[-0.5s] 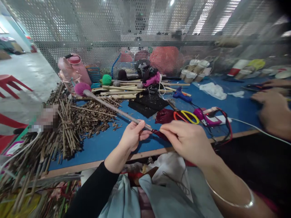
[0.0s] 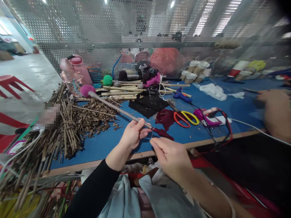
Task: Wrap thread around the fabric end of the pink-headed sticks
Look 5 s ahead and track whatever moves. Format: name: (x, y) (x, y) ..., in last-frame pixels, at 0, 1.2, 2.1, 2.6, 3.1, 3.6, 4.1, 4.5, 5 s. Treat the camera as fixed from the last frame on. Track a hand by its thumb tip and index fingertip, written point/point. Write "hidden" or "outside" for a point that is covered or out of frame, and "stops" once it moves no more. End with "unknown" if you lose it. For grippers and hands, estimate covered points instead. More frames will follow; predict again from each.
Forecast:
thin silver thread: (151, 134) (154, 137) (155, 135) (158, 133) (160, 132) (160, 136) (158, 138) (163, 133) (162, 137)
right hand: (155, 144)/(149, 145) (154, 142)/(150, 140) (158, 145)/(151, 142) (159, 138)/(155, 140) (166, 130)/(163, 132) (168, 140)/(164, 142) (160, 147)/(154, 145) (166, 132)/(163, 132) (169, 141)/(163, 143)

